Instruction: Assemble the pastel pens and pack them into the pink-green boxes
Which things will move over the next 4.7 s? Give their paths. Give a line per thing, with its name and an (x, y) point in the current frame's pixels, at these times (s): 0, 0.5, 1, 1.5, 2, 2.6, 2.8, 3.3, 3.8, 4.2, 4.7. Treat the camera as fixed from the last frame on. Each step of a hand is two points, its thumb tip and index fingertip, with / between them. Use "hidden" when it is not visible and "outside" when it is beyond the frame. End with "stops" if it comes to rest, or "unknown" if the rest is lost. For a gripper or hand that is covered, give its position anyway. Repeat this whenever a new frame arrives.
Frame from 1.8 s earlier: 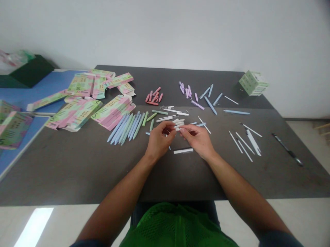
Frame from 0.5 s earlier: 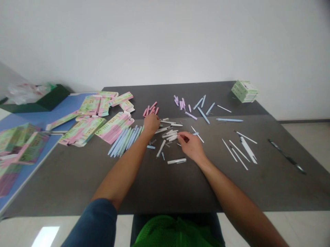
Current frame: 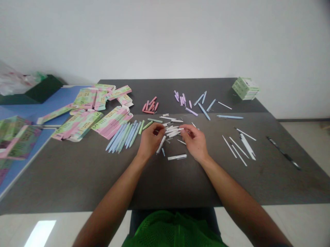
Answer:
thin white pen refill: (181, 129) (177, 132) (174, 135) (174, 135) (177, 133) (178, 136) (177, 136) (177, 136) (174, 135) stops
left hand: (164, 129)/(165, 130) (168, 136)/(169, 134) (168, 137)/(170, 136) (168, 138)/(170, 136) (155, 136)/(158, 135) (156, 137)/(159, 137) (152, 136)/(154, 135) (144, 134)/(149, 134) (163, 129)/(165, 131) (164, 132)/(168, 131) (161, 134)/(166, 135)
right hand: (182, 130)/(179, 129) (179, 133)/(177, 131) (176, 136)/(173, 134) (176, 137)/(173, 135) (177, 134)/(176, 133) stops

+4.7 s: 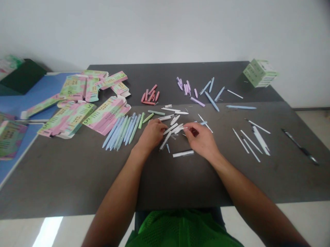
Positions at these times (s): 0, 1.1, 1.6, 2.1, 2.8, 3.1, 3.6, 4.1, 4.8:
white pen barrel: (183, 154) (183, 154) (183, 154) (183, 154) (183, 154) (183, 154) (183, 154) (177, 141) (178, 140)
left hand: (164, 128)/(169, 129) (171, 131)/(173, 132) (171, 132)/(172, 133) (173, 132)/(173, 132) (173, 133)/(174, 133) (175, 134)/(175, 134) (176, 135)/(178, 134) (175, 130)/(172, 130) (177, 135)/(178, 132)
right hand: (186, 130)/(183, 129) (185, 129)/(181, 128) (184, 130)/(181, 128) (182, 131)/(179, 130) (180, 133)/(177, 131) (179, 133)/(177, 133) (179, 137)/(178, 135) (180, 146)/(176, 145) (176, 142)/(174, 137)

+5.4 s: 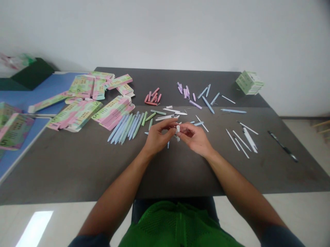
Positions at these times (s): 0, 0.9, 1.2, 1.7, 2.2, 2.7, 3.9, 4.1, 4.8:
white pen barrel: (178, 131) (180, 142) (180, 142) (185, 147) stops
thin white pen refill: (202, 123) (202, 123) (202, 123) (201, 121) (201, 122) (205, 117) (185, 104) (184, 108) (179, 125)
left hand: (178, 130)/(178, 120) (167, 127)/(169, 126) (165, 128)/(167, 126) (167, 136)/(167, 137) (163, 135)/(165, 135) (164, 132)/(164, 134) (167, 129)/(168, 131) (168, 127)/(169, 130) (176, 129)/(174, 128)
right hand: (177, 134)/(176, 129) (183, 145)/(179, 144) (181, 146)/(177, 143) (208, 124)/(207, 123) (205, 127)/(207, 124) (208, 126)/(207, 122) (186, 111)/(189, 111) (182, 115)/(184, 118) (175, 130)/(175, 132)

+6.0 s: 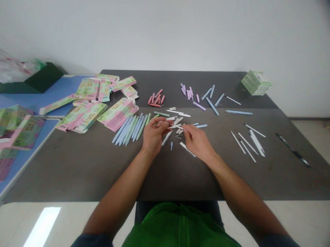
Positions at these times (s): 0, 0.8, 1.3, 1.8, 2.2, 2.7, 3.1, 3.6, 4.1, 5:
white pen barrel: (188, 150) (188, 150) (188, 150) (188, 150) (188, 150) (188, 150) (188, 150) (188, 150) (188, 150) (183, 137)
thin white pen refill: (179, 127) (187, 122) (189, 120) (183, 126) (182, 129) (179, 127) (183, 132) (183, 132) (181, 128) (177, 130)
white pen front section: hidden hidden hidden (162, 116) (164, 119) (169, 122) (174, 126) (173, 128) (168, 123) (165, 121)
left hand: (171, 123)/(165, 120) (179, 129)/(181, 130) (176, 131)/(180, 129) (170, 122)/(169, 121) (172, 123)/(171, 120) (178, 127)/(176, 124) (182, 132)/(181, 127) (183, 133)/(181, 130) (179, 127)/(176, 125) (174, 125)/(172, 123)
right hand: (185, 131)/(180, 133) (190, 125)/(187, 125) (191, 125)/(188, 125) (187, 129)/(181, 130) (185, 130)/(180, 130) (183, 131)/(177, 130) (182, 133)/(177, 124) (182, 135)/(178, 128) (184, 134)/(180, 123) (184, 139)/(186, 141)

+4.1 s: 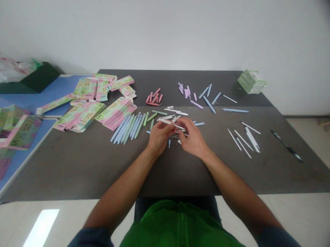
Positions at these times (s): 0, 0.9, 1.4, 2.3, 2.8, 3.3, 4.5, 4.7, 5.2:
white pen barrel: (179, 142) (181, 134) (179, 133) (178, 131) (178, 131) (177, 130) (182, 132) (184, 134) (176, 125)
right hand: (181, 131)/(177, 121) (182, 137)/(183, 139) (181, 136)/(182, 138) (180, 135)/(181, 137) (180, 134)/(180, 136) (178, 133)/(175, 136) (181, 123)/(181, 131) stops

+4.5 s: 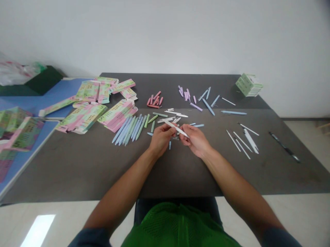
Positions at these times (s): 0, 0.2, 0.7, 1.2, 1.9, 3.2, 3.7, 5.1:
white pen barrel: (182, 132) (184, 134) (177, 126) (183, 129) (181, 129) (176, 127) (175, 129) hidden
white pen front section: (171, 125) (170, 125) (164, 122) (165, 123) (163, 122) (162, 121) hidden hidden
left hand: (178, 129)/(177, 127) (177, 128)/(176, 126) (174, 126)/(173, 124) (172, 124)/(172, 123) (171, 124)/(171, 124) (169, 122)/(171, 126) (174, 133)/(179, 129) (137, 124)/(139, 123)
right hand: (181, 124)/(182, 132) (182, 126)/(181, 130) (180, 125)/(180, 131) (179, 128)/(182, 127) (187, 121)/(179, 132) (181, 124)/(179, 134) (178, 127)/(176, 126) (187, 129)/(182, 127)

